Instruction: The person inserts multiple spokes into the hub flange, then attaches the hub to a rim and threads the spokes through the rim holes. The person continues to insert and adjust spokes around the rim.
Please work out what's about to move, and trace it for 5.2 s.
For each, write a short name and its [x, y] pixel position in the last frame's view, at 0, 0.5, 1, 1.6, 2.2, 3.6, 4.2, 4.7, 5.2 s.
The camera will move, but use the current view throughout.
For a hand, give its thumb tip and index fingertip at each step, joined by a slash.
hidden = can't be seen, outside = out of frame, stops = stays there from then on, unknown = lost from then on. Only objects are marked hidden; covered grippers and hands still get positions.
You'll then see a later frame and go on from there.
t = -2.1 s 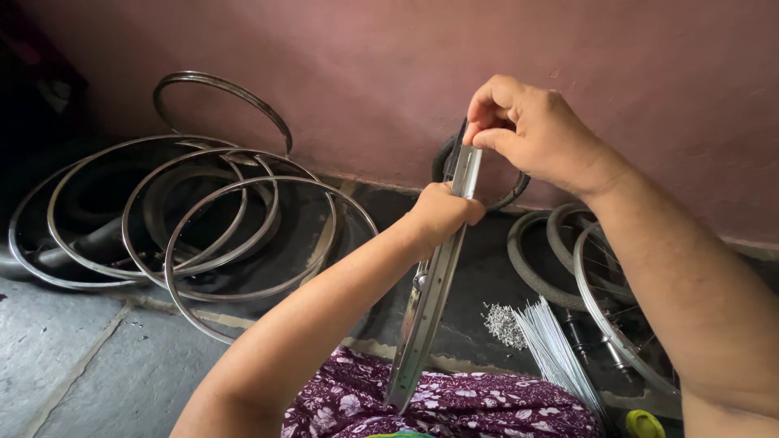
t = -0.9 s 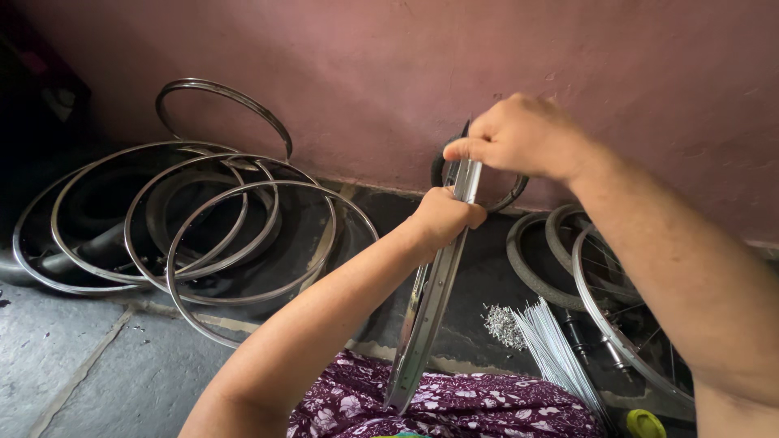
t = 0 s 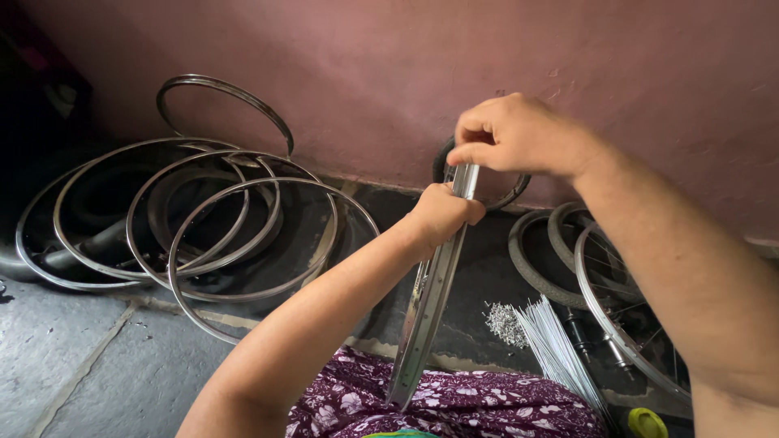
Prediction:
silver bicycle rim: [435, 270] [432, 268] [433, 263] [433, 255] [433, 253] [430, 251] [423, 240] [434, 234] [440, 257]
metal wheel hub with spokes: hidden hidden hidden hidden [426, 291] [442, 281] [441, 288] [450, 282] [451, 274]
left hand: [478, 214]/[473, 212] [475, 212]/[469, 212] [471, 210]/[465, 211] [465, 207]/[463, 205] [462, 202]/[460, 202] [460, 190]/[457, 190] [454, 177]/[444, 167] [437, 320]/[436, 266] [450, 300]/[453, 258]
right hand: [456, 161]/[466, 157] [454, 160]/[459, 159] [449, 160]/[462, 163] [416, 299]/[441, 283] [447, 296]/[454, 292] [457, 288]/[462, 285] [479, 349]/[473, 322] [468, 343]/[453, 332] [459, 315]/[457, 302]

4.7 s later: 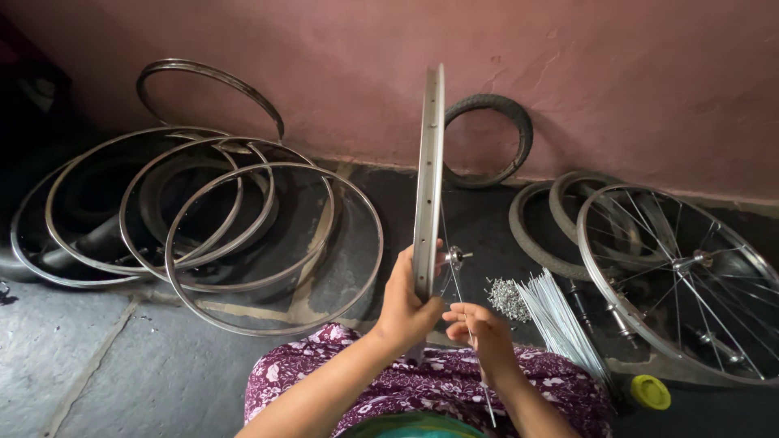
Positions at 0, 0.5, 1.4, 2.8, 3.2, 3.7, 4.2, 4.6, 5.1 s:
silver bicycle rim: [427, 209] [433, 232] [447, 233] [448, 217] [451, 219] [443, 221] stops
metal wheel hub with spokes: [446, 258] [445, 250] [463, 250] [454, 253] [458, 251] [450, 251] hidden hidden hidden
left hand: [434, 297]/[430, 242] [446, 276]/[447, 233] [442, 289]/[430, 276] [443, 294]/[446, 277] [444, 301]/[448, 280] [447, 272]/[445, 262] [450, 271]/[443, 250] [450, 275]/[442, 249] [458, 282]/[452, 265]
right hand: [469, 318]/[454, 307] [459, 291]/[456, 278] [457, 259]/[456, 245] [501, 293]/[501, 288] [505, 282]/[508, 285] [509, 278]/[517, 270] [448, 264]/[442, 253] [433, 269]/[416, 259] [427, 267]/[434, 263]

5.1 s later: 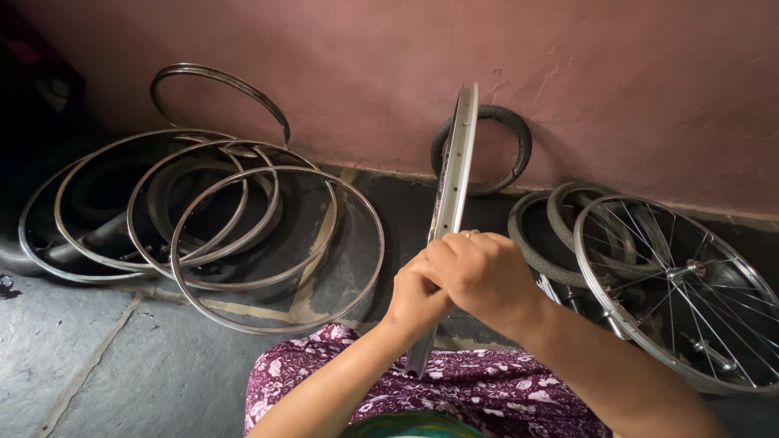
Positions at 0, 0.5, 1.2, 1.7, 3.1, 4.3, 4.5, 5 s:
silver bicycle rim: [446, 226] [445, 226] [451, 227] [448, 226] [445, 225] [462, 212] [465, 221] [460, 228]
metal wheel hub with spokes: hidden hidden hidden hidden [454, 261] [474, 212] [479, 228] [467, 229]
left hand: [459, 282]/[454, 265] [457, 279]/[453, 258] [462, 282]/[456, 269] [460, 287]/[457, 268] [451, 289]/[451, 265] [446, 270]/[440, 261] [455, 273]/[448, 264] [463, 281]/[460, 255]
right hand: [431, 263]/[438, 258] [423, 268]/[442, 242] [433, 272]/[456, 241] [431, 278]/[457, 248] [458, 271]/[465, 286] [450, 287]/[443, 286] [458, 301]/[451, 300] [481, 291]/[473, 293]

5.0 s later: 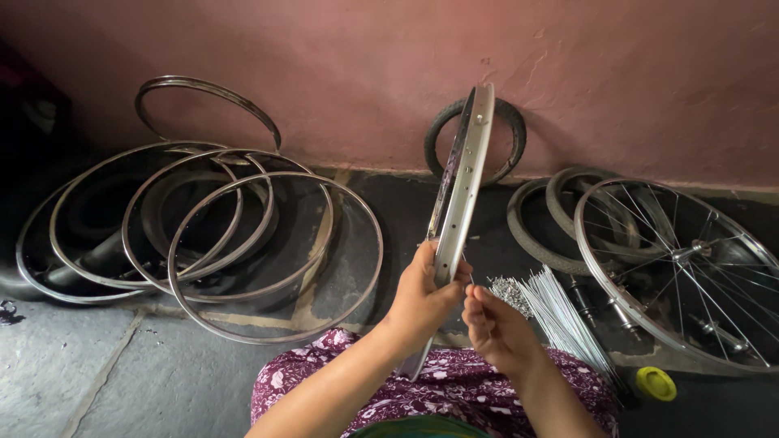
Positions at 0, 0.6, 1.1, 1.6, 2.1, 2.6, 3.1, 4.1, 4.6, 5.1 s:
silver bicycle rim: [454, 229] [439, 229] [437, 228] [427, 228] [427, 224] [424, 218] [424, 222] [427, 224] stops
metal wheel hub with spokes: [462, 229] [443, 233] [429, 235] [416, 237] [417, 229] [419, 224] [414, 229] [410, 237] stops
left hand: [461, 283]/[456, 256] [446, 281]/[432, 261] [441, 283]/[426, 253] [439, 285]/[442, 265] [438, 286]/[438, 257] [436, 282]/[437, 253] [436, 281]/[435, 252] [447, 270]/[440, 248] [445, 273]/[440, 252] [447, 280]/[439, 259]
right hand: [482, 289]/[474, 292] [449, 249]/[433, 244] [440, 255]/[423, 253] [455, 278]/[452, 277] [504, 294]/[510, 292] [516, 279]/[517, 292] [516, 282]/[514, 279] [433, 267]/[419, 258] [432, 274]/[420, 261] [427, 280]/[422, 257]

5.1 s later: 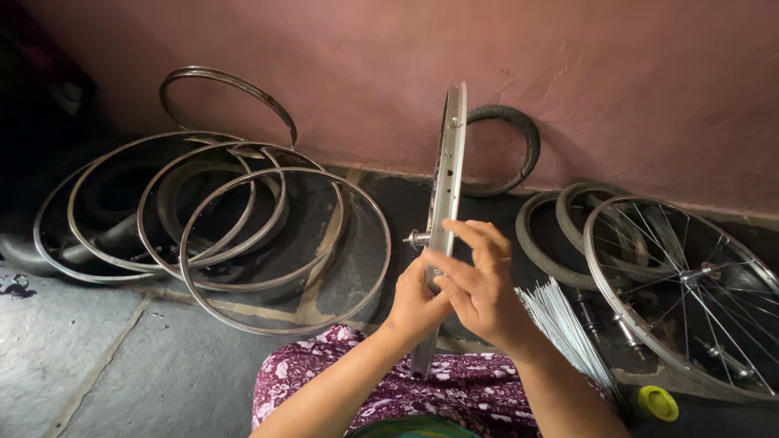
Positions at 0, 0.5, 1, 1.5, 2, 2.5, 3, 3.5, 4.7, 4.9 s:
metal wheel hub with spokes: [426, 238] [426, 239] [427, 239] [432, 241] [430, 241] [428, 241] [425, 239] [426, 239] [440, 224] [442, 238]
left hand: [458, 283]/[450, 262] [456, 286]/[452, 263] [456, 290]/[451, 268] [458, 291]/[455, 272] [457, 289]/[454, 272] [447, 303]/[449, 276] [441, 298]/[442, 272] [440, 300]/[442, 268] [448, 273]/[442, 260] [449, 274]/[443, 256]
right hand: [440, 281]/[437, 256] [430, 285]/[433, 268] [427, 282]/[434, 269] [429, 284]/[442, 276] [426, 284]/[439, 277] [456, 262]/[459, 259] [440, 255]/[444, 258] [444, 248]/[446, 254] [464, 277]/[455, 277] [469, 273]/[462, 277]

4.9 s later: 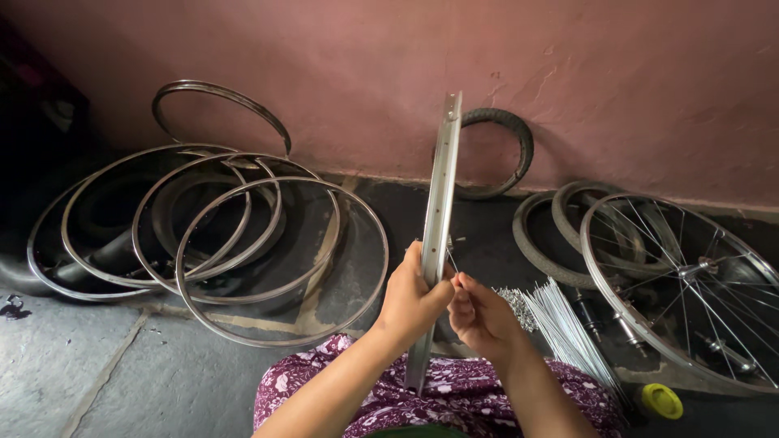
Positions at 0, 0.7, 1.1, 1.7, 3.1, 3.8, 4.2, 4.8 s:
left hand: [445, 281]/[438, 262] [445, 296]/[435, 279] [442, 296]/[432, 275] [445, 299]/[445, 270] [446, 306]/[448, 276] stops
right hand: [466, 278]/[459, 282] [445, 253]/[433, 261] [441, 255]/[429, 262] [460, 288]/[460, 290] [524, 300]/[527, 312] [523, 308]/[524, 315] [521, 301]/[523, 306] [519, 296]/[523, 301]

